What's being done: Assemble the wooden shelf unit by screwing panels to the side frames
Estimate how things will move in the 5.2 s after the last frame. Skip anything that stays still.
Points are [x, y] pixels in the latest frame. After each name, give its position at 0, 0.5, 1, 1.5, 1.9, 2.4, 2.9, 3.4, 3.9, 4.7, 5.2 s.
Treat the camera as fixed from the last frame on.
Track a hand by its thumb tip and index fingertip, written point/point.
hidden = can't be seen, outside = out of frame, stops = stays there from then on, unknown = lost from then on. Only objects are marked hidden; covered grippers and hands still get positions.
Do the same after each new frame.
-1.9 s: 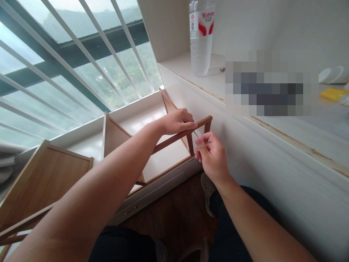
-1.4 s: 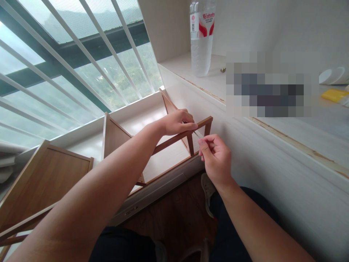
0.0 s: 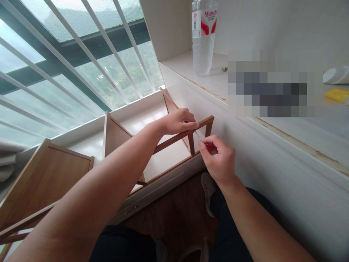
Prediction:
right hand: [201, 143]/[202, 148] [201, 142]/[202, 150] [201, 140]/[202, 146] [200, 139]/[204, 141] [203, 136]/[203, 143] [204, 137]/[203, 147] [199, 141]/[201, 147] [201, 140]/[203, 146] [199, 139]/[198, 142] [205, 137]/[198, 153] [200, 141]/[201, 155]

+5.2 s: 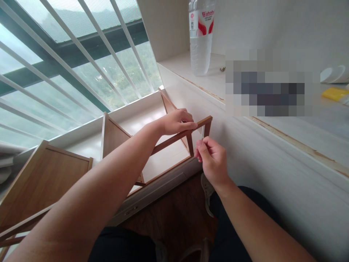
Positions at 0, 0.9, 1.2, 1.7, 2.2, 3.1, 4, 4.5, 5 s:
small metal hex key: [202, 136] [199, 136] [199, 137] [199, 137] [199, 136] [199, 136] [197, 137] [199, 135] [195, 139]
right hand: [199, 141]/[200, 156] [202, 140]/[202, 146] [201, 141]/[201, 147] [201, 142]/[201, 147] [202, 141]/[203, 145] [200, 140]/[201, 143] [200, 137]/[189, 151] [200, 139]/[199, 155] [194, 143]/[199, 157]

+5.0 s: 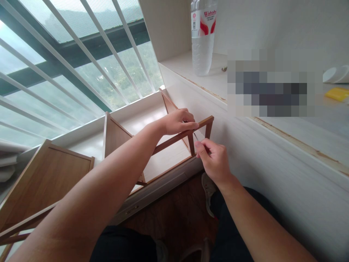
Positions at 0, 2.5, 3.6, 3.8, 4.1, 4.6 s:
small metal hex key: [197, 139] [199, 136] [201, 139] [206, 136] [205, 138] [201, 157]
left hand: [201, 126]/[185, 131] [202, 126]/[185, 130] [198, 116]/[193, 124] [197, 109]/[192, 115] [207, 132]/[208, 141] [202, 158]/[201, 161]
right hand: [196, 143]/[200, 157] [197, 138]/[195, 154] [195, 143]/[196, 161] [201, 139]/[200, 159] [198, 142]/[201, 163] [191, 163]/[204, 175]

